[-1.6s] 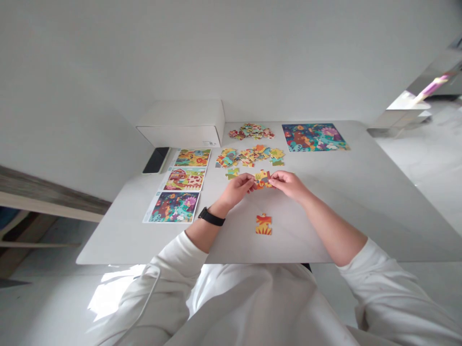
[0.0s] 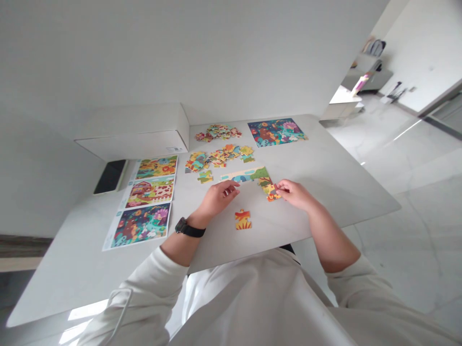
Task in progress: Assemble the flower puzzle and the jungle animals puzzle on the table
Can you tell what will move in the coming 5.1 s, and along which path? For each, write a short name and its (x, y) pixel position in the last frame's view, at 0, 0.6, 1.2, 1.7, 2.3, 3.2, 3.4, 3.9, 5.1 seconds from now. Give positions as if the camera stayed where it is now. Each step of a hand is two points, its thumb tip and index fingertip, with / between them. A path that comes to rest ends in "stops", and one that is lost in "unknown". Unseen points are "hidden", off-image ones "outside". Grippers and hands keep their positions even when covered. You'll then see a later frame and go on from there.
orange puzzle corner piece: hidden hidden hidden hidden hidden hidden (229, 148) (229, 149) (248, 185)
left hand: (238, 191)/(239, 187) (253, 206)/(258, 200) (252, 209)/(258, 202) (252, 225)/(255, 214) (242, 221)/(239, 216) (227, 192)/(230, 185) (226, 193)/(229, 186) (226, 192)/(230, 187) (243, 186)/(238, 191)
right hand: (275, 192)/(276, 191) (275, 193)/(268, 188) (273, 194)/(266, 187) (269, 197)/(264, 189) (267, 195)/(261, 187) (257, 170)/(253, 166) (245, 156)/(243, 156) (229, 153)/(234, 151) (251, 183)/(254, 180)

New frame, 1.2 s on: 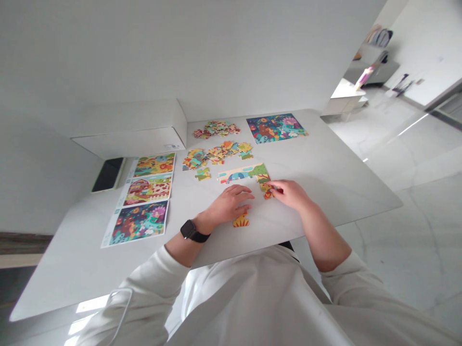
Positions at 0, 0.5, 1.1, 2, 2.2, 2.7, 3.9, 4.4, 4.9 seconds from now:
orange puzzle corner piece: hidden hidden hidden hidden (227, 145) (227, 146) (245, 183) (245, 185) (256, 182)
left hand: (249, 206)/(256, 200) (250, 223)/(253, 212) (239, 218)/(237, 213) (224, 189)/(227, 182) (224, 190)/(227, 183) (224, 189)/(228, 184) (240, 184)/(235, 188) (241, 186)/(236, 192) (243, 192)/(243, 184)
right hand: (271, 191)/(265, 185) (268, 195)/(263, 187) (265, 192)/(259, 184) (255, 167)/(251, 163) (243, 153)/(242, 153) (227, 150)/(232, 148) (248, 180)/(251, 178) (248, 181)/(251, 180) (259, 179)/(262, 175)

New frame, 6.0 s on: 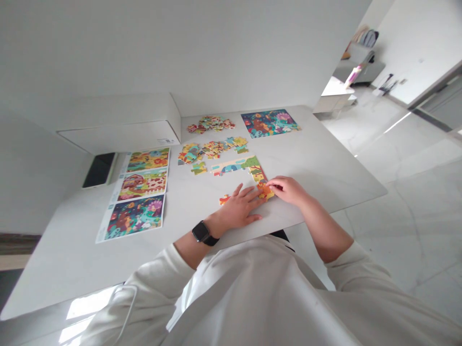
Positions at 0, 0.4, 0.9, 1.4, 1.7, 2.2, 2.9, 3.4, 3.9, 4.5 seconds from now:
yellow puzzle piece with red leaves and orange tail: (224, 201) (224, 201) (224, 201) (224, 201) (226, 204) (244, 198) (255, 195) stops
left hand: (261, 218)/(266, 201) (261, 218)/(266, 201) (248, 203)/(255, 191) (225, 203)/(226, 191) (227, 211)/(229, 195) (243, 206)/(244, 192) (253, 204)/(253, 190) (253, 206)/(256, 197) (253, 205)/(262, 203) (253, 204)/(261, 201)
right hand: (271, 187)/(264, 187) (270, 188)/(263, 188) (267, 193)/(262, 189) (254, 164)/(251, 163) (254, 162)/(251, 164) (254, 163)/(250, 165) (254, 163)/(250, 165) (254, 164)/(250, 165) (254, 164)/(250, 165) (254, 168)/(250, 169)

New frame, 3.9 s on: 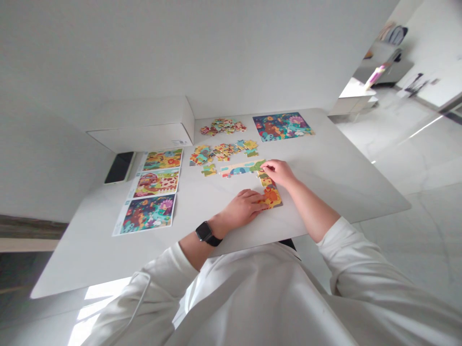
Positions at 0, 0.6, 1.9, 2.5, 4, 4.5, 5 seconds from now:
left hand: (261, 210)/(270, 209) (261, 209)/(269, 207) (207, 176)/(207, 166) (202, 170)/(201, 163) (203, 177)/(203, 171) (210, 183)/(210, 174) (200, 180)/(207, 172)

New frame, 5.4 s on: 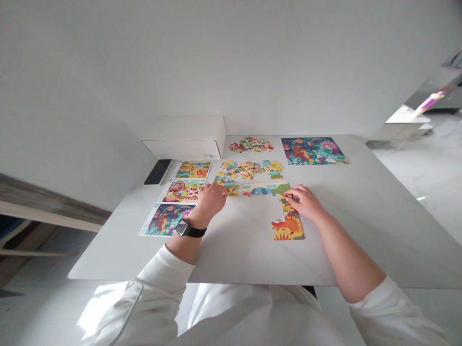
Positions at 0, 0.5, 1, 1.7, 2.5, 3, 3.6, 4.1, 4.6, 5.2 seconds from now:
left hand: (225, 194)/(227, 189) (245, 183)/(247, 173) (240, 183)/(243, 181) (242, 185)/(243, 182) (252, 168)/(249, 161) (261, 182)/(264, 170) (244, 174)/(246, 164) (242, 171)/(239, 156) (237, 168)/(239, 157) (235, 162)/(233, 164)
right hand: (287, 198)/(283, 196) (287, 198)/(283, 196) (286, 198)/(283, 197) (286, 200)/(285, 203) (286, 200)/(283, 200) (289, 195)/(286, 195) (283, 183)/(279, 176) (273, 176)/(272, 172) (279, 175)/(275, 171) (264, 191)/(259, 186)

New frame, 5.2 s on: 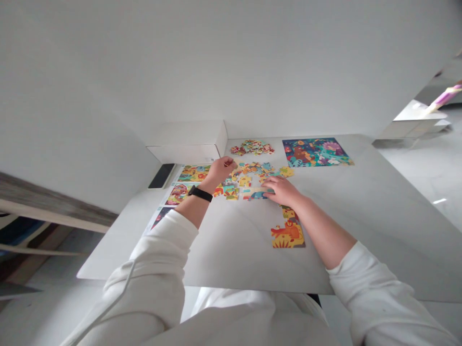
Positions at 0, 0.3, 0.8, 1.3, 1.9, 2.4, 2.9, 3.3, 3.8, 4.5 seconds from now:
green and cream puzzle piece: (232, 193) (231, 192) (233, 189) (238, 194) (240, 199) stops
left hand: (235, 165)/(234, 167) (240, 185)/(236, 182) (235, 187)/(233, 182) (239, 192)/(238, 185) (243, 200)/(244, 191) (246, 203)/(250, 195) (249, 207)/(253, 203) (249, 207)/(253, 204) (248, 208)/(256, 197) (243, 205)/(249, 201)
right hand: (265, 194)/(260, 188) (268, 199)/(263, 193) (269, 198)/(265, 194) (277, 203)/(272, 199) (278, 203)/(275, 199) stops

